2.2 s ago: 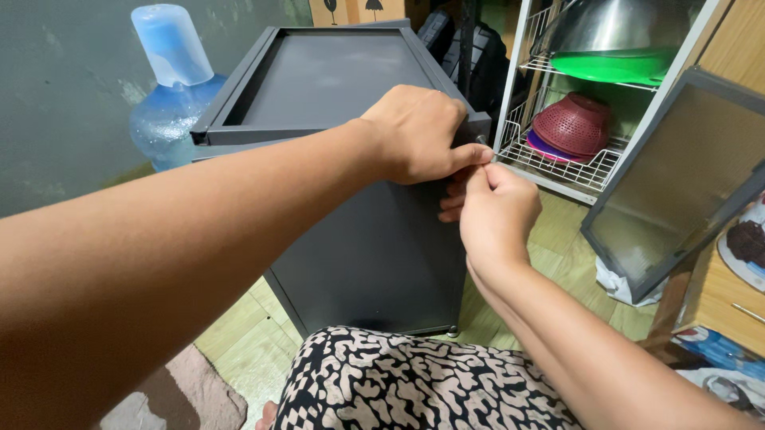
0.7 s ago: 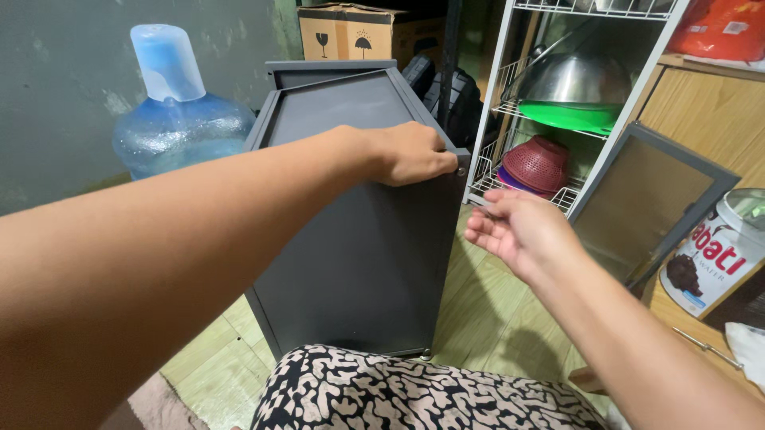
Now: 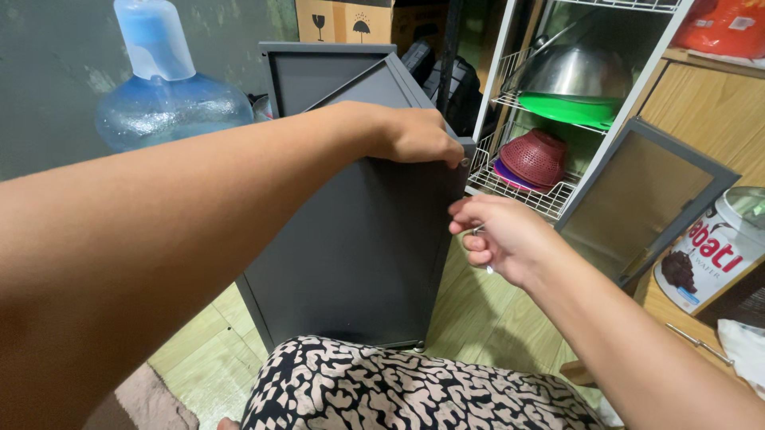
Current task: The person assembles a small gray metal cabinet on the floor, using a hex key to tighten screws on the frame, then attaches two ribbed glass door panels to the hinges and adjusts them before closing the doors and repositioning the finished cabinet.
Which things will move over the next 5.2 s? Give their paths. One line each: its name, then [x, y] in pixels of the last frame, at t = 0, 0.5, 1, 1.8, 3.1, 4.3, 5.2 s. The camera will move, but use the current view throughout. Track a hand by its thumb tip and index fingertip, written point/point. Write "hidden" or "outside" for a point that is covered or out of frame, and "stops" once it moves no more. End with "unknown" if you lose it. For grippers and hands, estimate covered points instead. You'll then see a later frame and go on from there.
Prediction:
gray metal cabinet: [349, 215] [334, 217] [376, 211] [422, 185] [442, 182] [381, 174] [379, 183]
ribbed glass door panel with gold handle: [642, 205] [642, 205] [642, 205] [642, 205] [642, 205] [642, 205] [628, 219]
silver hex key: [480, 245] [469, 231] hidden hidden hidden hidden hidden
left hand: [458, 165]/[458, 172] [333, 93]/[278, 121] [325, 168]/[282, 174] [571, 166]/[560, 152] [315, 98]/[305, 111] [228, 134]/[211, 139] [327, 216]/[322, 221]
right hand: [462, 218]/[455, 212] [437, 159]/[439, 195] [483, 150]/[485, 176] [520, 237]/[539, 199] [588, 209]/[606, 214] [533, 158]/[538, 160] [696, 185]/[710, 174]

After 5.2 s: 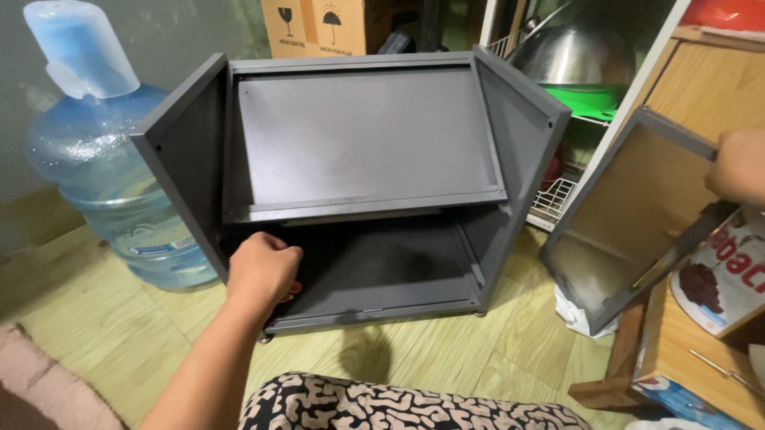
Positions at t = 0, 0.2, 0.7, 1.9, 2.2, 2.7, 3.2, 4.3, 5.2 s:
ribbed glass door panel with gold handle: [633, 221] [631, 223] [634, 206] [616, 391] outside hidden hidden [560, 421] outside
left hand: [292, 252]/[287, 257] [303, 254]/[296, 260] [328, 251]/[321, 259] [345, 274]/[355, 295] [183, 222]/[193, 234] [201, 113]/[186, 119] [394, 176]/[367, 169] [433, 195]/[408, 187] [412, 188]/[393, 179]
right hand: [705, 176]/[720, 163] [702, 174]/[715, 169] [679, 152]/[703, 150] outside [600, 260]/[592, 248] [595, 249]/[582, 253] [572, 300]/[566, 303] [715, 372]/[713, 368] [698, 337]/[686, 340]

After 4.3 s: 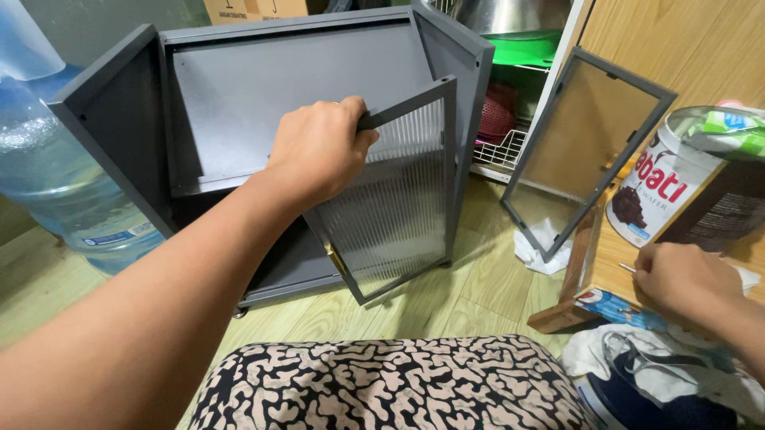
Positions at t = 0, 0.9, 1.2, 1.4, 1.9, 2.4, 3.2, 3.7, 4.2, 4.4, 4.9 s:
ribbed glass door panel with gold handle: [388, 197] [366, 197] [367, 200] [373, 201] [386, 202] [393, 198] [388, 200] [380, 159] [380, 126] [393, 132] [413, 272]
left hand: [371, 134]/[348, 131] [350, 130]/[332, 124] [349, 136]/[332, 128] [357, 140]/[340, 131] [375, 142]/[355, 138] [383, 138]/[363, 132] [373, 137]/[355, 132] [270, 99]/[265, 116] [199, 146]/[203, 158] [249, 215]/[258, 232] [367, 221]/[365, 198]
right hand: [643, 274]/[643, 273] [631, 249]/[622, 254] [581, 260]/[575, 263] [574, 268]/[568, 271] [577, 273]/[570, 276] [598, 279]/[597, 272] [626, 282]/[627, 276] [530, 257]/[529, 259] [559, 182]/[552, 180] [573, 145]/[563, 143] [474, 206]/[472, 182]

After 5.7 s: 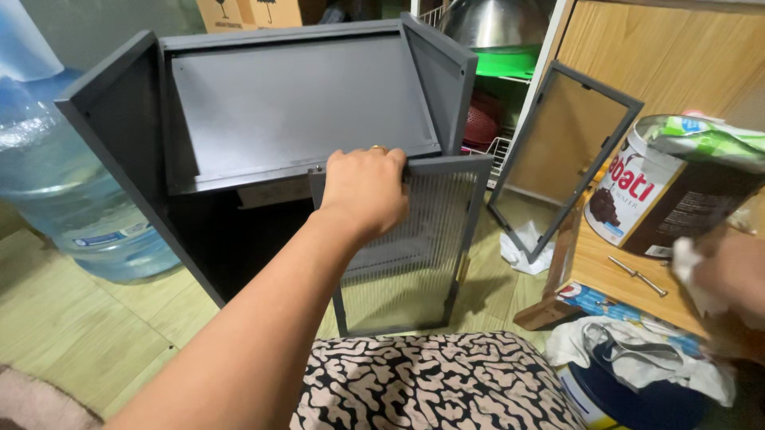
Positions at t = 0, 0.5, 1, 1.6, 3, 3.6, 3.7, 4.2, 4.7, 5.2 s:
ribbed glass door panel with gold handle: [403, 248] [406, 247] [403, 245] [400, 245] [84, 283] [85, 273] [70, 270] outside [29, 165] [46, 121]
silver hex key: hidden hidden hidden [677, 269] [328, 281] [292, 286] [294, 284] [342, 273] [374, 220] [369, 179]
small metal hinge pin: hidden hidden hidden [619, 216] hidden [250, 273] [253, 268] [278, 236] [322, 177] [318, 118]
left hand: [400, 188]/[392, 173] [407, 185]/[396, 170] [400, 186]/[390, 172] [397, 191]/[386, 177] [20, 260]/[4, 228] [20, 246]/outside outside outside outside outside
right hand: [692, 279]/[690, 269] [691, 266]/[692, 261] [691, 280]/[696, 279] [630, 214]/[616, 222] [293, 269]/[291, 264] [257, 269]/[253, 268] [259, 266]/[255, 265] [312, 242]/[308, 239] [334, 173]/[327, 165] [331, 124]/[331, 114]

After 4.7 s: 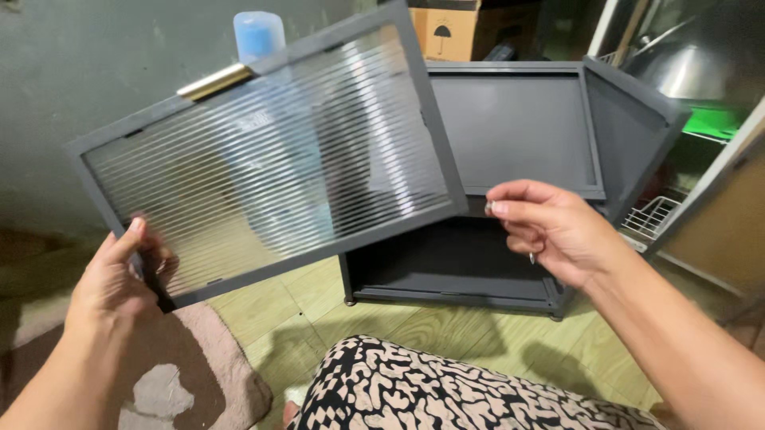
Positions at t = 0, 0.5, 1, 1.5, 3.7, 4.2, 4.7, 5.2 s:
ribbed glass door panel with gold handle: [275, 161] [292, 133] [286, 130] [283, 128] hidden [235, 240] [268, 242] [282, 249]
silver hex key: [532, 257] [541, 218] [536, 222] [534, 226] [422, 303] hidden hidden hidden
small metal hinge pin: [489, 208] [504, 157] [498, 169] [495, 163] hidden [372, 278] [376, 284] hidden
left hand: [138, 218]/[134, 224] [150, 202]/[154, 209] [149, 198]/[151, 208] [141, 192]/[142, 207] unknown
right hand: [503, 206]/[496, 198] [515, 164]/[517, 154] [506, 174]/[505, 164] [504, 170]/[499, 161] [395, 285]/[394, 279] [376, 277]/[375, 273] [379, 283]/[377, 281] [382, 281]/[378, 277]

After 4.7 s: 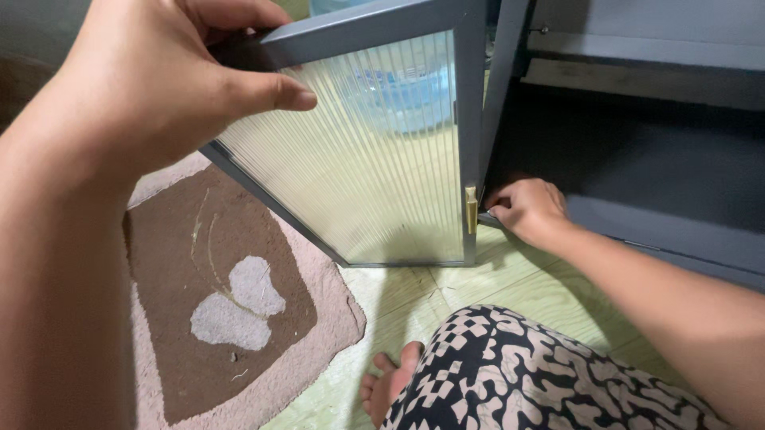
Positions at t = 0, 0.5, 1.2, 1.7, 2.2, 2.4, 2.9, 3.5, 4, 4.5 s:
ribbed glass door panel with gold handle: [365, 149] [385, 163] [661, 158] [672, 162] [656, 148] [649, 148] [652, 144] stops
left hand: [307, 100]/[292, 49] [334, 113]/[320, 61] [696, 8]/outside outside [547, 11]/outside [543, 19]/[527, 22] [550, 16]/[530, 18] [551, 25]/[537, 23] stops
right hand: [494, 212]/[490, 208] [504, 215]/[496, 206] outside outside outside outside outside/[757, 139] outside outside outside

